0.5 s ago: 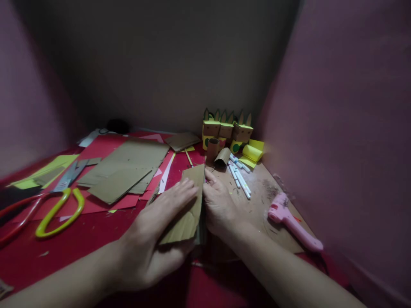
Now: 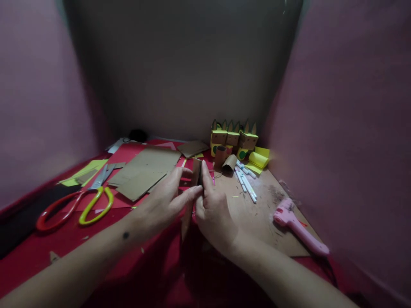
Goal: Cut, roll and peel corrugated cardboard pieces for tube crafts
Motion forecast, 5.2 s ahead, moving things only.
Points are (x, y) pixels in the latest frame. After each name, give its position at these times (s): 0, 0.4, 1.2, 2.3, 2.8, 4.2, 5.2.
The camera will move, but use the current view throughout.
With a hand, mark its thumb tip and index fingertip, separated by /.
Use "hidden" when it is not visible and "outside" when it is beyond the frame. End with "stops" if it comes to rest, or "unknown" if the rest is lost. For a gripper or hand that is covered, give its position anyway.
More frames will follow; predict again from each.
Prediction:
rectangular corrugated cardboard piece: (191, 195) (191, 174) (195, 172) (180, 186) (185, 199) (189, 203) (192, 200)
ridged corrugated cardboard layer: (200, 188) (198, 175) (209, 170) (212, 204) (210, 212) stops
left hand: (200, 184)/(201, 179) (189, 183)/(194, 188) (190, 187)/(199, 170) (189, 169)/(191, 170) (195, 179)/(200, 180) (197, 193)/(196, 196) (196, 189)/(194, 197)
right hand: (196, 194)/(197, 158) (194, 190)/(196, 157) (200, 168)/(196, 171) (211, 178)/(212, 167) (203, 180)/(199, 182) (191, 203)/(193, 205) (197, 199)/(195, 206)

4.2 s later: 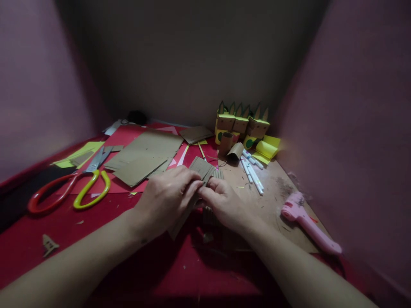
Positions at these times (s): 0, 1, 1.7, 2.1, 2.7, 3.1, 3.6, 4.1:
rectangular corrugated cardboard piece: (191, 192) (195, 189) (192, 192) (189, 193) (196, 186) (199, 182) (202, 179) (200, 182)
left hand: (200, 182)/(199, 185) (199, 178)/(197, 186) (199, 175)/(196, 181) (176, 149)/(172, 157) unknown
right hand: (193, 192)/(195, 195) (200, 189)/(198, 196) (200, 188)/(200, 194) (203, 188)/(201, 188) (211, 178)/(216, 178) (209, 172)/(212, 174) (205, 176)/(210, 186) (205, 178)/(212, 185)

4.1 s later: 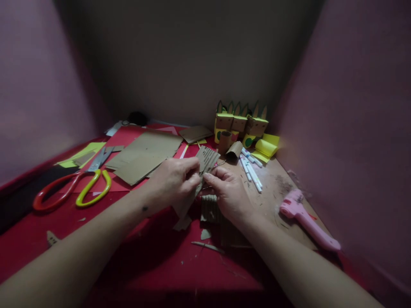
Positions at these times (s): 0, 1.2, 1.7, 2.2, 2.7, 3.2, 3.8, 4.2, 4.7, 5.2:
rectangular corrugated cardboard piece: (197, 180) (206, 161) (208, 163) (204, 169) (198, 177) (194, 179) (191, 183) (192, 184) (191, 184) (191, 189)
long torn cardboard liner scrap: hidden (177, 164) (188, 179) (188, 237) stops
left hand: (195, 174)/(192, 181) (170, 148)/(162, 162) (194, 171)/(180, 176) (188, 182)/(189, 185) (200, 178)/(196, 185) (193, 173)/(190, 181) (193, 168)/(183, 179) (198, 175)/(187, 180) (194, 172)/(183, 178) (189, 174)/(184, 181)
right hand: (202, 175)/(209, 183) (216, 163)/(222, 169) (216, 164)/(221, 167) (211, 168)/(216, 169) (201, 180)/(199, 182) (198, 181)/(195, 179) (196, 184)/(195, 182) (196, 182)/(197, 182) (197, 182)/(196, 180) (195, 186)/(194, 183)

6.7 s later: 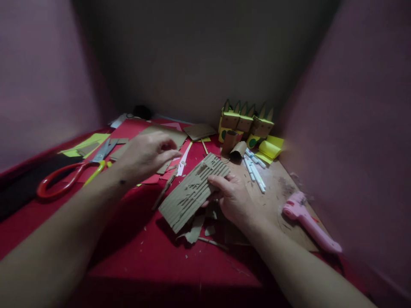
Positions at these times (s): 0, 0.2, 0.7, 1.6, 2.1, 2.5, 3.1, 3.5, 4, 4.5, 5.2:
rectangular corrugated cardboard piece: (194, 192) (195, 193) (193, 196) (199, 194) (196, 201) (198, 201) (201, 193) (198, 175) (217, 155) stops
left hand: (179, 154)/(173, 154) (202, 170)/(196, 173) (195, 173)/(193, 179) (200, 179)/(202, 182) (197, 184)/(193, 191) (196, 182)/(200, 180) (205, 177)/(195, 181) (198, 159)/(193, 167) (202, 179)/(195, 186) (198, 184)/(196, 190) (198, 180)/(193, 187)
right hand: (207, 178)/(204, 180) (205, 179)/(201, 179) (202, 183)/(201, 187) (209, 178)/(208, 176) (208, 183)/(205, 177) (210, 182)/(207, 173) (213, 174)/(211, 167) (203, 194)/(202, 198) (207, 172)/(210, 180) (203, 176)/(206, 186) (205, 173)/(211, 184)

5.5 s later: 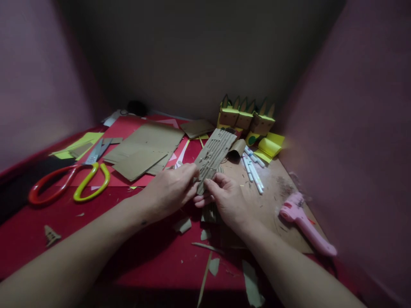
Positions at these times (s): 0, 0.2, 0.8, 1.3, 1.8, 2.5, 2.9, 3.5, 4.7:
rectangular corrugated cardboard piece: (213, 159) (212, 160) (211, 158) (213, 157) (218, 160) (216, 161) (212, 164) (214, 168) (206, 168)
left hand: (195, 183)/(194, 185) (196, 181)/(197, 183) (193, 177)/(192, 182) (197, 180)/(192, 189) (195, 175)/(188, 182) (172, 157)/(171, 163) (194, 170)/(194, 166) (195, 182)/(197, 190) (183, 173)/(181, 182)
right hand: (200, 178)/(209, 187) (198, 180)/(205, 188) (199, 181)/(202, 187) (201, 181)/(201, 185) (202, 180)/(202, 194) (205, 180)/(206, 188) (206, 183)/(203, 187) (200, 190)/(200, 201) (200, 194)/(198, 203)

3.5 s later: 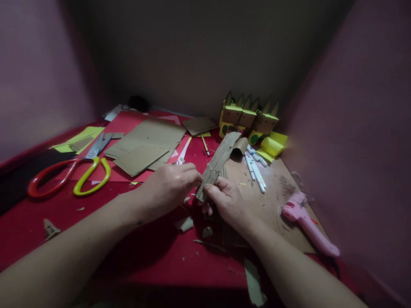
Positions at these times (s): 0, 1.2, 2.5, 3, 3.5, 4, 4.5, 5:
left hand: (197, 179)/(199, 187) (185, 170)/(183, 178) (198, 175)/(198, 179) (192, 179)/(190, 185) (199, 175)/(193, 184) (195, 182)/(193, 187) (200, 171)/(191, 180) (180, 152)/(174, 160)
right hand: (202, 187)/(203, 198) (202, 191)/(201, 200) (205, 179)/(205, 178) (201, 186)/(200, 188) (203, 184)/(201, 185) (199, 188)/(197, 191) (202, 184)/(200, 184) (206, 182)/(205, 181)

